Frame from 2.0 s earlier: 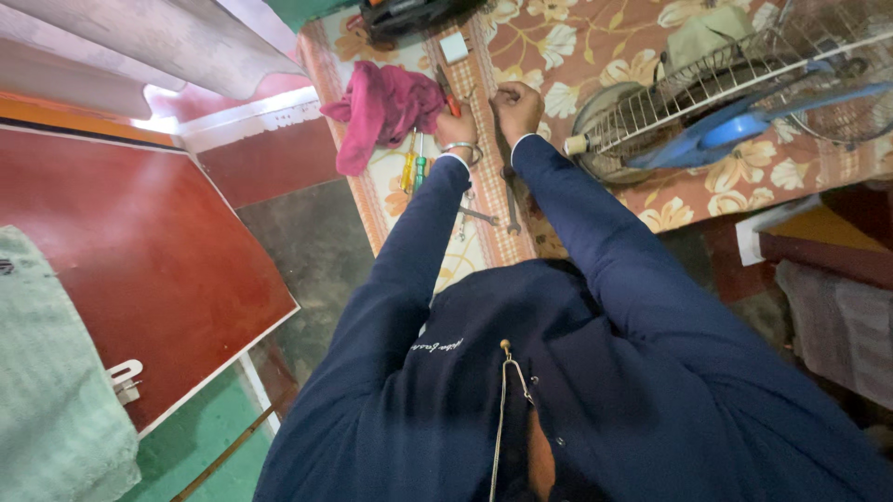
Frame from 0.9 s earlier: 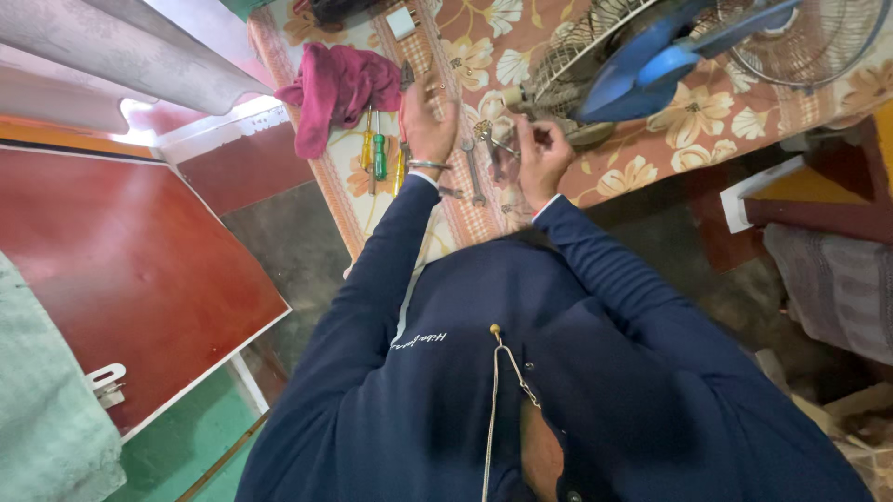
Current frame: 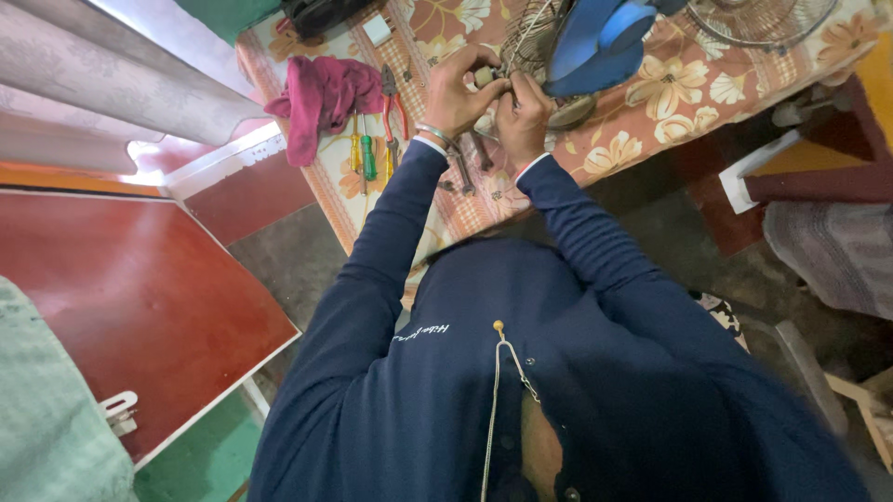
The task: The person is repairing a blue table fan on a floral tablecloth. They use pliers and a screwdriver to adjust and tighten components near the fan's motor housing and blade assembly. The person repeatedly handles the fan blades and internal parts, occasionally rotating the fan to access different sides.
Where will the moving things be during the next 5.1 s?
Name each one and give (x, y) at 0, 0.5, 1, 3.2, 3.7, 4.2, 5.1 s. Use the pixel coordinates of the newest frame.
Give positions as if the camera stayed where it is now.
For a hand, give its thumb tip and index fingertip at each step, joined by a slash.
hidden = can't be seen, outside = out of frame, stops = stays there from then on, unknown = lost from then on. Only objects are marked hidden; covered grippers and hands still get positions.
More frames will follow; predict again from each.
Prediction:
blue table fan: (579, 50) (592, 53) (591, 43) (677, 33) (668, 32) (673, 8) outside
left hand: (505, 81)/(494, 61) (506, 92)/(502, 66) (515, 69)/(507, 43) outside outside/(338, 5) outside outside
right hand: (509, 91)/(508, 83) (530, 82)/(530, 73) (558, 72)/(568, 55) unknown

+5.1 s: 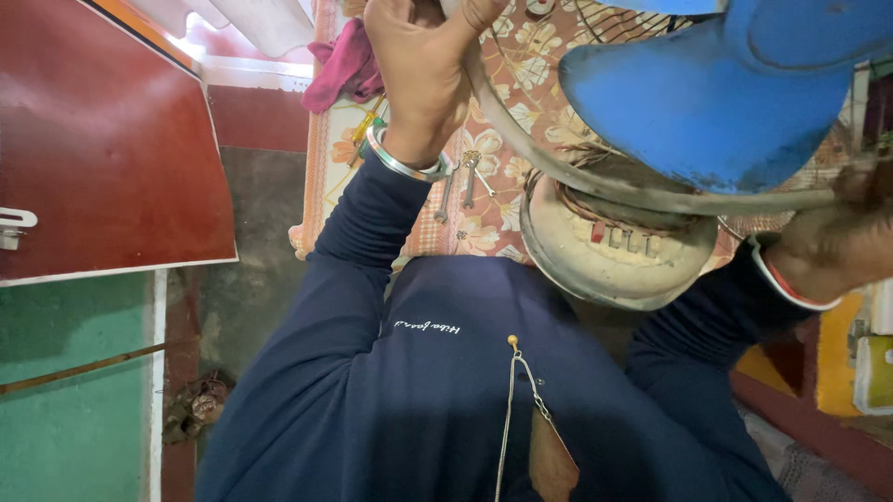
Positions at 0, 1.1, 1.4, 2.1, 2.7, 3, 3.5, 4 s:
blue table fan: (677, 132) (727, 112) (751, 113) (637, 114) (615, 108) (619, 109) (601, 127) (585, 119)
left hand: outside (716, 131)/(715, 66) (730, 155)/(733, 84) (553, 87)/(540, 71) (545, 105)/(530, 99) (547, 128)/(534, 133) (548, 150)/(553, 150) (553, 140)/(549, 151)
right hand: outside/(872, 203) (800, 96)/(775, 81) (782, 100)/(762, 80) (769, 112)/(758, 86) (745, 118)/(736, 95) (635, 162)/(637, 157) (574, 136)/(567, 130) (579, 121)/(572, 119)

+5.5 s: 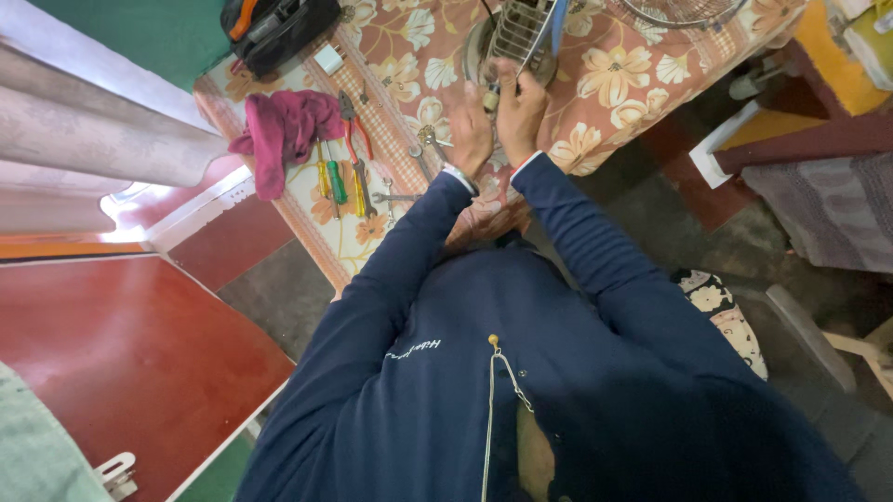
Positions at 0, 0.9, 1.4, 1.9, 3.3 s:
blue table fan: (519, 42) (463, 12) (504, 32) (522, 47) (522, 47)
small steel wrench: (398, 198) (398, 198) (398, 198) hidden (393, 165)
right hand: (502, 66)/(496, 65) outside (616, 53)/(617, 36) (591, 91)/(592, 83) (448, 162)/(456, 157)

